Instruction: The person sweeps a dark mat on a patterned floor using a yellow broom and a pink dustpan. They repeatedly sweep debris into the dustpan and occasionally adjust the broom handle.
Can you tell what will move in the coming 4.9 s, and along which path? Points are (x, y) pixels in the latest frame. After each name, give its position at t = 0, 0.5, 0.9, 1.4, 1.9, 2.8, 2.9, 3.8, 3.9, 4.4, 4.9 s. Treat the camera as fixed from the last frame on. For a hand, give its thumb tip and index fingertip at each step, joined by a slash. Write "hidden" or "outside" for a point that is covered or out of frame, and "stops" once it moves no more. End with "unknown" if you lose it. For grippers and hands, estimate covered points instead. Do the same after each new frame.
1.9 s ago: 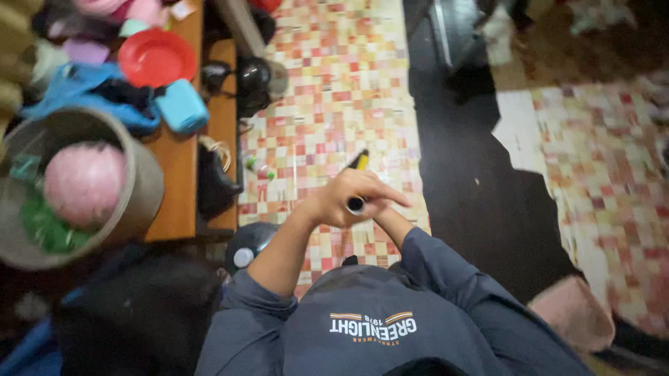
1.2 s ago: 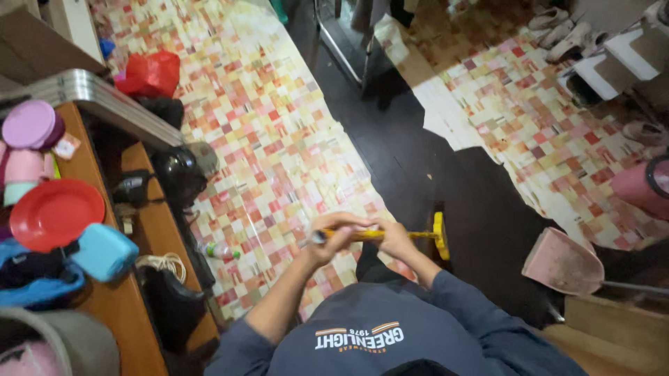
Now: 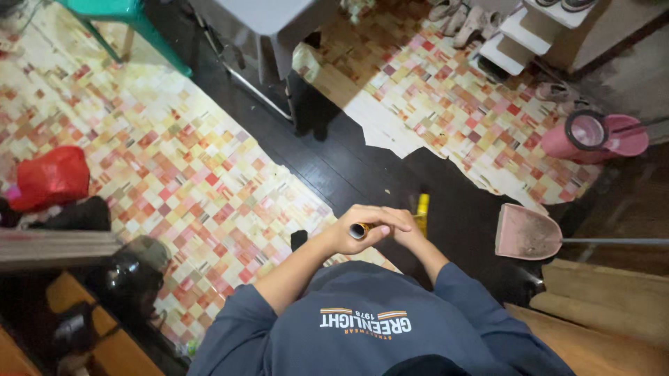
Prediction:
yellow broom: (418, 217) (368, 188) (287, 183) (379, 192) (417, 225) (437, 199) (462, 197) (469, 234) (431, 193) (491, 198) (532, 246)
left hand: (386, 230)/(400, 228) (307, 169)/(320, 169) (339, 232)/(361, 224) (350, 218)/(362, 220) (401, 224)/(414, 232) (571, 269)/(618, 262) (577, 263)/(622, 260) (581, 234)/(626, 236) (590, 257)/(638, 252) (609, 265)/(651, 259) (576, 261)/(581, 251)
right hand: (379, 226)/(378, 218) (334, 194)/(335, 184) (310, 192)/(306, 188) (369, 211)/(363, 213) (404, 227)/(407, 219) (434, 224)/(430, 217) (446, 224)/(443, 216) (439, 212)/(428, 203) (439, 215)/(427, 205) (478, 223)/(462, 216) (494, 246)/(485, 236)

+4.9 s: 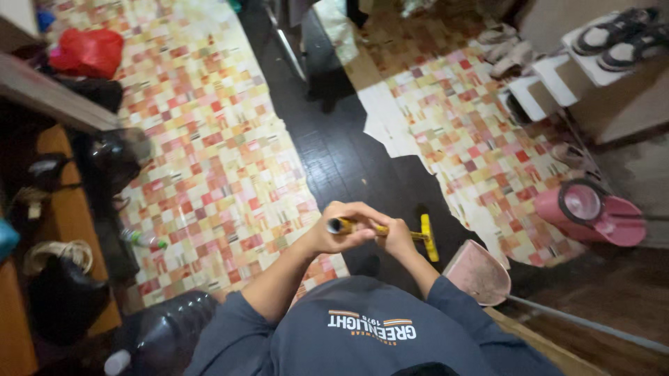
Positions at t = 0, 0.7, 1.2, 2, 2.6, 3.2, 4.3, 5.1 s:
yellow broom: (380, 230) (291, 270) (353, 251) (439, 256) (477, 258) (362, 244) (261, 141) (263, 54)
pink long-handled dustpan: (479, 274) (479, 274) (479, 274) (479, 274) (492, 276) (469, 238) (308, 99) outside
left hand: (368, 228)/(380, 224) (360, 302)/(388, 286) (322, 310)/(335, 302) (452, 292)/(463, 294) (490, 265)/(492, 238) (353, 267)/(363, 212) (277, 124)/(265, 120) (269, 41)/(262, 49)
right hand: (372, 232)/(369, 221) (306, 258)/(294, 245) (320, 259)/(319, 259) (512, 273)/(533, 255) outside (633, 182)/(634, 174) outside outside

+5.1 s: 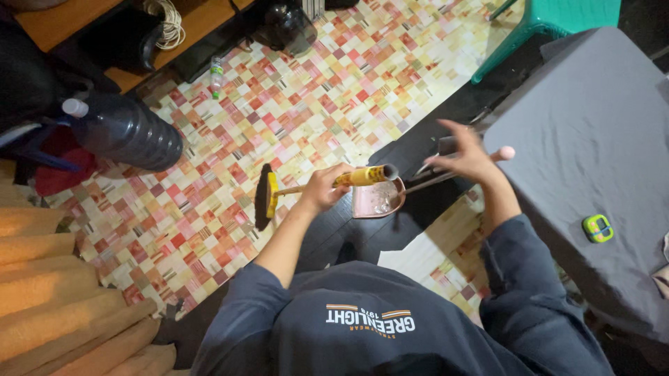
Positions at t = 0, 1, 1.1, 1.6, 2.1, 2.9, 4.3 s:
yellow broom: (340, 182) (359, 167) (374, 165) (440, 170) (415, 162) (356, 140) (365, 189)
pink long-handled dustpan: (378, 197) (378, 197) (378, 197) (378, 197) (378, 197) (383, 163) (371, 165)
left hand: (350, 188)/(352, 172) (359, 177)/(357, 168) (374, 175)/(371, 165) (431, 180)/(419, 165) (411, 172)/(400, 160) (355, 149)/(345, 135) (353, 200)/(345, 191)
right hand: (434, 165)/(443, 126) (377, 161)/(373, 161) (394, 156)/(388, 155) (487, 160)/(482, 159) (453, 144)/(446, 147) (448, 111)/(457, 107) (407, 180)/(408, 183)

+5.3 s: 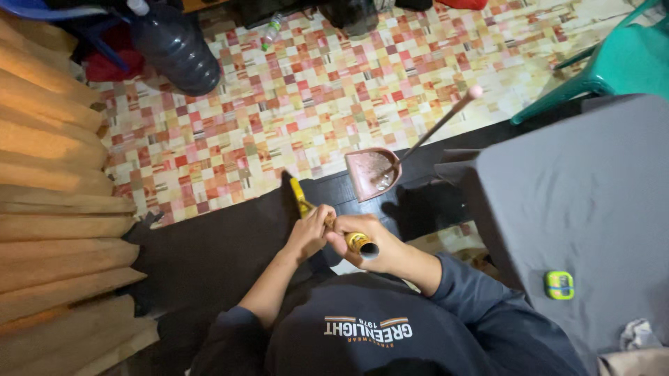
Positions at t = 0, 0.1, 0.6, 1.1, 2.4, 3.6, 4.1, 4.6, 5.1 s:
yellow broom: (328, 223) (331, 228) (339, 229) (301, 223) (339, 199) (366, 189) (344, 200) (236, 204) (275, 214)
small green digital timer: (559, 284) (559, 284) hidden hidden hidden (493, 287) (454, 196) (428, 201) (428, 201)
left hand: (331, 229)/(330, 215) (335, 229)/(335, 215) (329, 228)/(328, 216) (302, 225)/(295, 220) (339, 206)/(335, 190) (369, 197)/(363, 186) (345, 207)/(341, 195) (238, 210)/(235, 200) (289, 215)/(299, 207)
right hand: (330, 241)/(344, 244) (329, 249)/(344, 252) (371, 238)/(379, 247) (325, 220)/(328, 227) (368, 191)/(370, 195) (478, 282)/(496, 264) (441, 214)/(438, 183) (237, 197)/(239, 199) (238, 234)/(249, 233)

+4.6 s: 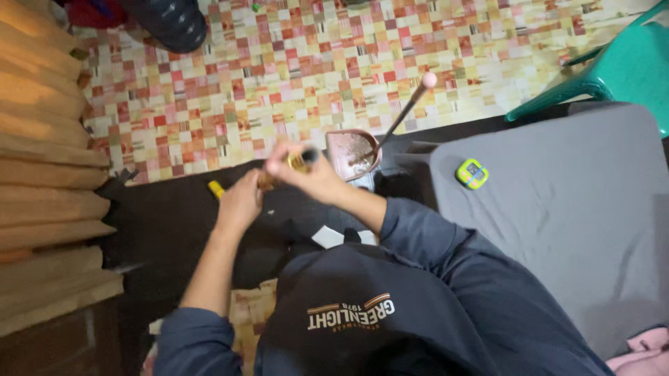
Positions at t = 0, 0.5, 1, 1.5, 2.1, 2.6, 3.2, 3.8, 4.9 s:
yellow broom: (266, 180) (303, 192) (300, 177) (266, 155) (310, 111) (252, 69) (245, 13) outside outside
pink long-handled dustpan: (353, 154) (353, 154) (353, 154) (353, 154) (353, 154) (333, 139) (346, 70) (383, 47) (382, 57)
left hand: (265, 189)/(263, 178) (314, 197)/(324, 191) (310, 186)/(307, 175) (268, 167)/(266, 159) (322, 124)/(325, 110) (257, 80)/(255, 73) (248, 20)/(247, 7) outside outside
right hand: (271, 169)/(272, 171) (269, 204)/(279, 204) (294, 178)/(309, 181) (275, 148)/(284, 153) (293, 110)/(302, 100) (393, 108)/(402, 95) (427, 13)/(434, 13) outside outside

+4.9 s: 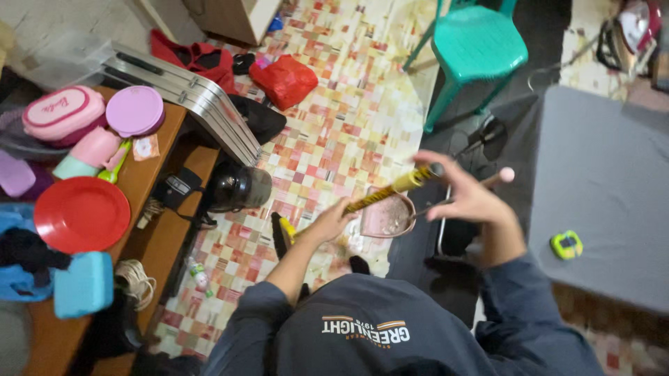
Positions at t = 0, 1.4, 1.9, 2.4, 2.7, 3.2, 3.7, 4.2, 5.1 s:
yellow broom: (359, 205) (304, 260) (304, 265) (257, 264) (292, 254) (342, 247) (286, 258) (290, 288) (255, 278)
left hand: (353, 218)/(349, 210) (320, 267)/(326, 249) (325, 270)/(329, 258) (269, 268)/(266, 254) (304, 259)/(302, 248) (352, 249)/(350, 235) (296, 266)/(289, 248) (291, 293)/(291, 283) (186, 329)/(205, 314)
right hand: (431, 208)/(425, 164) (257, 287)/(265, 292) (242, 310)/(248, 303) (268, 255)/(273, 268) (286, 258)/(294, 267) (323, 266)/(332, 266) (335, 267)/(332, 268) (294, 302)/(304, 305) (247, 272)/(255, 267)

